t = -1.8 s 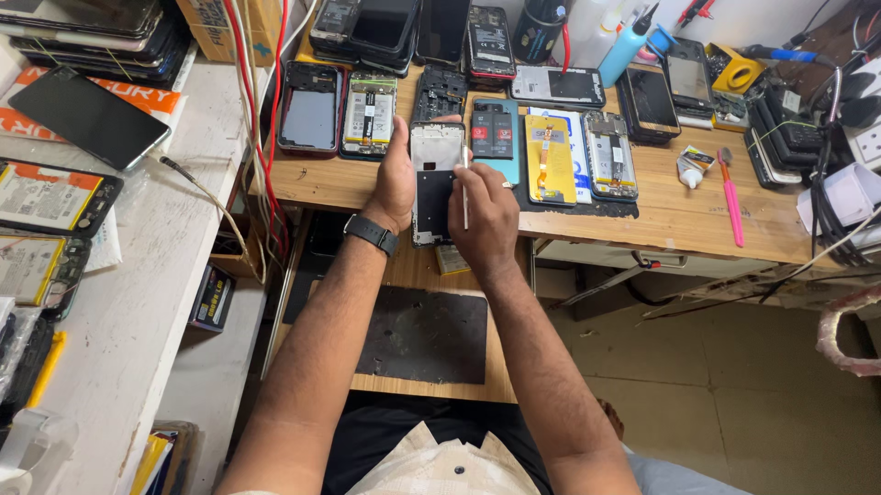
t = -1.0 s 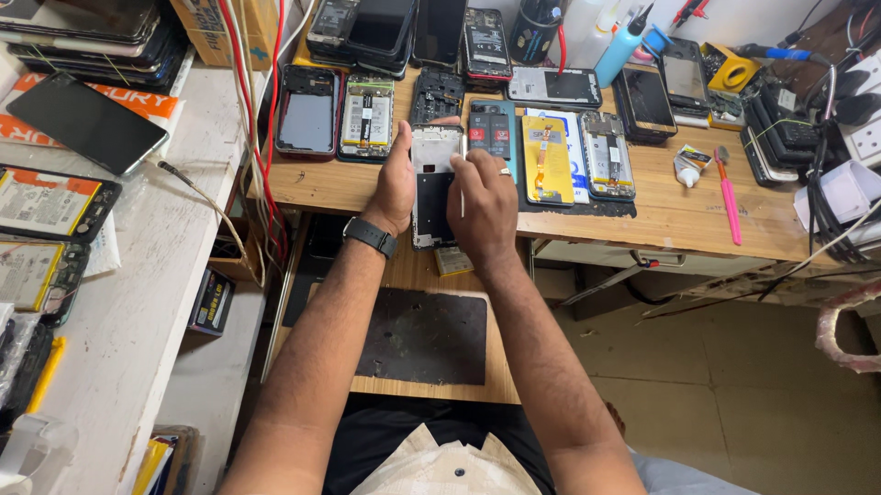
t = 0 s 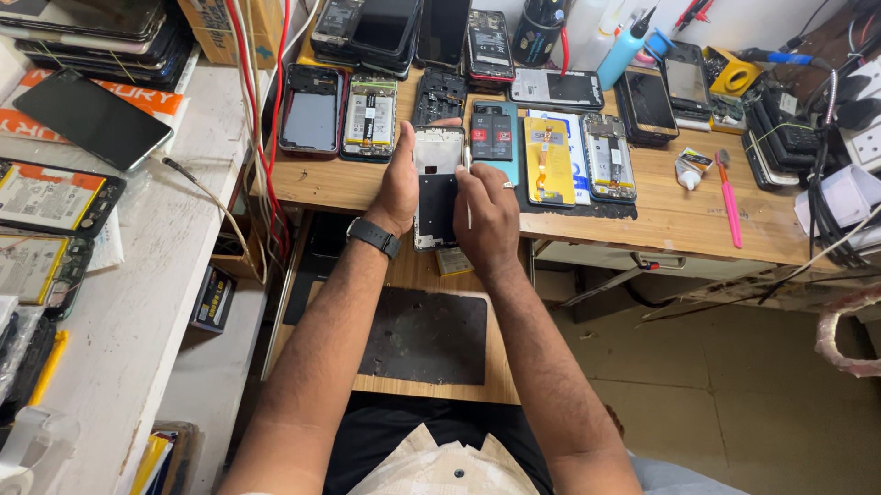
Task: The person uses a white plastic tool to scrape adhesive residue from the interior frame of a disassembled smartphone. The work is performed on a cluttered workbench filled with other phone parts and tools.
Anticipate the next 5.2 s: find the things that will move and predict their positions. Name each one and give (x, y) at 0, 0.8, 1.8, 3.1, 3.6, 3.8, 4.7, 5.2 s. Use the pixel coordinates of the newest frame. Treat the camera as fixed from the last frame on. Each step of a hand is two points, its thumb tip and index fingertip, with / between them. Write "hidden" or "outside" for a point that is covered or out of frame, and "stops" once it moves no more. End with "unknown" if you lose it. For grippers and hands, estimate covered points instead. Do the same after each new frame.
thin white scraping tool: (468, 188) (468, 192) (466, 190) (467, 231) (464, 269) (466, 248) (464, 280) (470, 286)
right hand: (465, 187)/(461, 170) (465, 188)/(462, 174) (463, 188)/(460, 174) (465, 228)/(458, 213) (461, 258)/(455, 249) (463, 238)/(457, 229) (459, 278)/(456, 269) (463, 278)/(466, 270)

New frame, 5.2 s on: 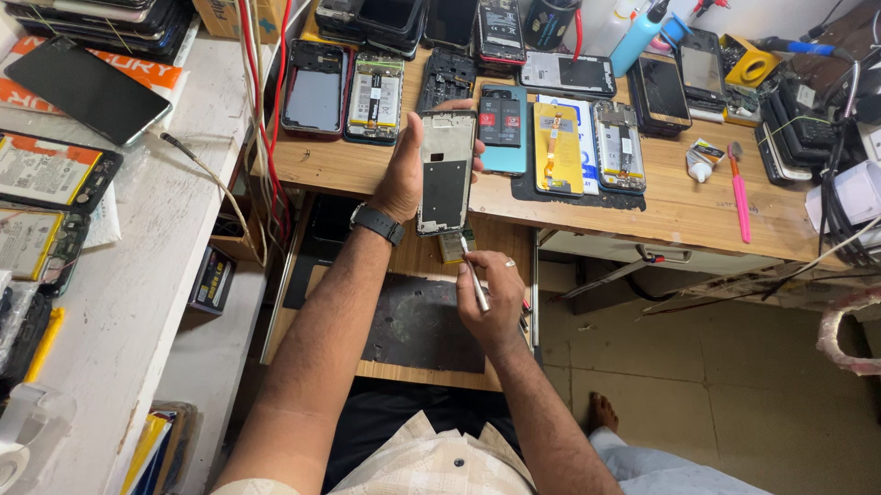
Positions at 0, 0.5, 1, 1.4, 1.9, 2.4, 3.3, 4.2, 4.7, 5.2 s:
thin white scraping tool: (474, 274) (477, 269) (472, 271) (466, 266) (467, 267) (475, 260) (471, 266) (472, 265) (478, 258) (482, 255)

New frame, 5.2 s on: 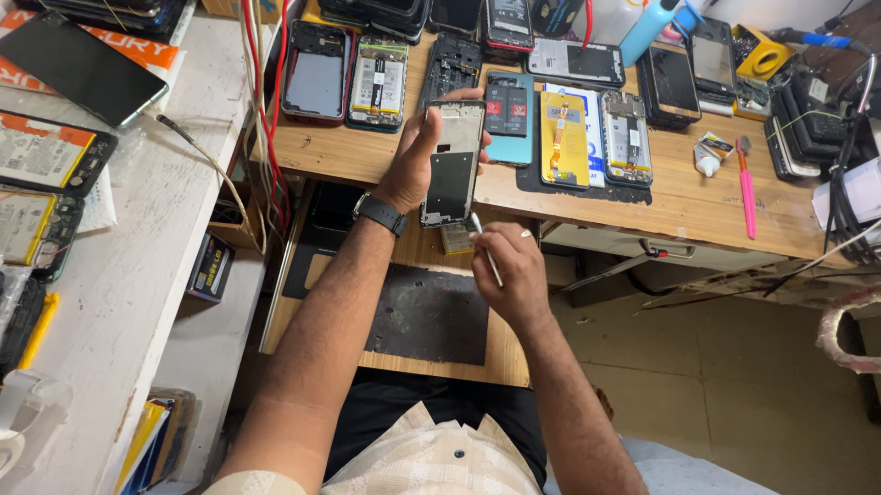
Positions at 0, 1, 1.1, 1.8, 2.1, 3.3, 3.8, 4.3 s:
thin white scraping tool: (487, 250) (478, 237) (478, 237) (473, 262) (484, 236) (486, 254) (480, 258) (478, 263)
left hand: (429, 111)/(479, 93) (429, 112)/(479, 93) (427, 112)/(478, 94) (429, 113)/(478, 93) (430, 111)/(481, 93) (430, 114)/(479, 94) (438, 127)/(484, 101) (437, 131)/(482, 103)
right hand: (481, 252)/(477, 242) (474, 235)/(474, 213) (473, 233)/(474, 211) (466, 257)/(467, 242) (477, 232)/(476, 212) (480, 253)/(477, 238) (473, 253)/(473, 243) (471, 256)/(472, 248)

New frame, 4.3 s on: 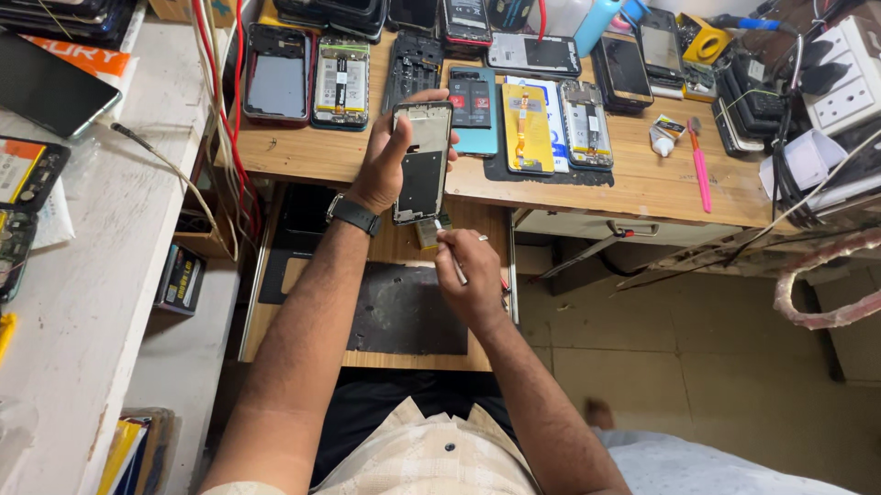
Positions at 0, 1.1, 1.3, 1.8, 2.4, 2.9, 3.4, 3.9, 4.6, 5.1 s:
thin white scraping tool: (452, 253) (425, 258) (430, 256) (432, 260) (430, 262) (413, 266) (419, 265) (415, 266) (497, 130) (496, 127)
left hand: (400, 123)/(445, 95) (401, 125)/(446, 97) (400, 124)/(444, 96) (403, 127)/(447, 97) (402, 127)/(446, 97) (403, 127)/(447, 97) (403, 128)/(447, 98) (404, 126)/(448, 97) (379, 99)/(446, 95) (394, 100)/(443, 98)
right hand: (445, 246)/(445, 238) (420, 250)/(419, 242) (423, 247)/(421, 239) (427, 251)/(427, 243) (423, 255)/(423, 245) (407, 262)/(407, 251) (413, 259)/(411, 249) (409, 260)/(407, 249) (478, 121)/(485, 114) (481, 114)/(481, 101)

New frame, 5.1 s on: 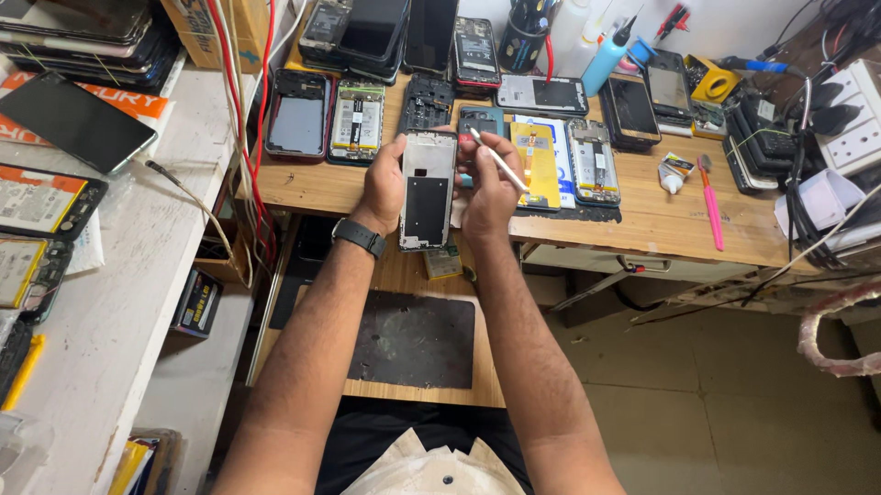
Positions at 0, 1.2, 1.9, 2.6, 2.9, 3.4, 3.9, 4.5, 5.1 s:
silver and black smartphone frame: (427, 190) (444, 150) (390, 142) (418, 175) (424, 181) (423, 189) stops
thin white scraping tool: (498, 161) (514, 168) (480, 175) (487, 176) (491, 166) (471, 169) (443, 179) stops
left hand: (401, 137)/(447, 134) (388, 133)/(430, 123) (381, 136)/(388, 126) (377, 128)/(432, 143) (390, 124)/(444, 145) (390, 125)/(442, 129) stops
right hand: (483, 148)/(484, 137) (498, 153)/(510, 144) (444, 171)/(456, 161) (475, 158)/(474, 154) (472, 157)/(484, 146) (459, 160)/(463, 152) (437, 174)/(436, 162) stops

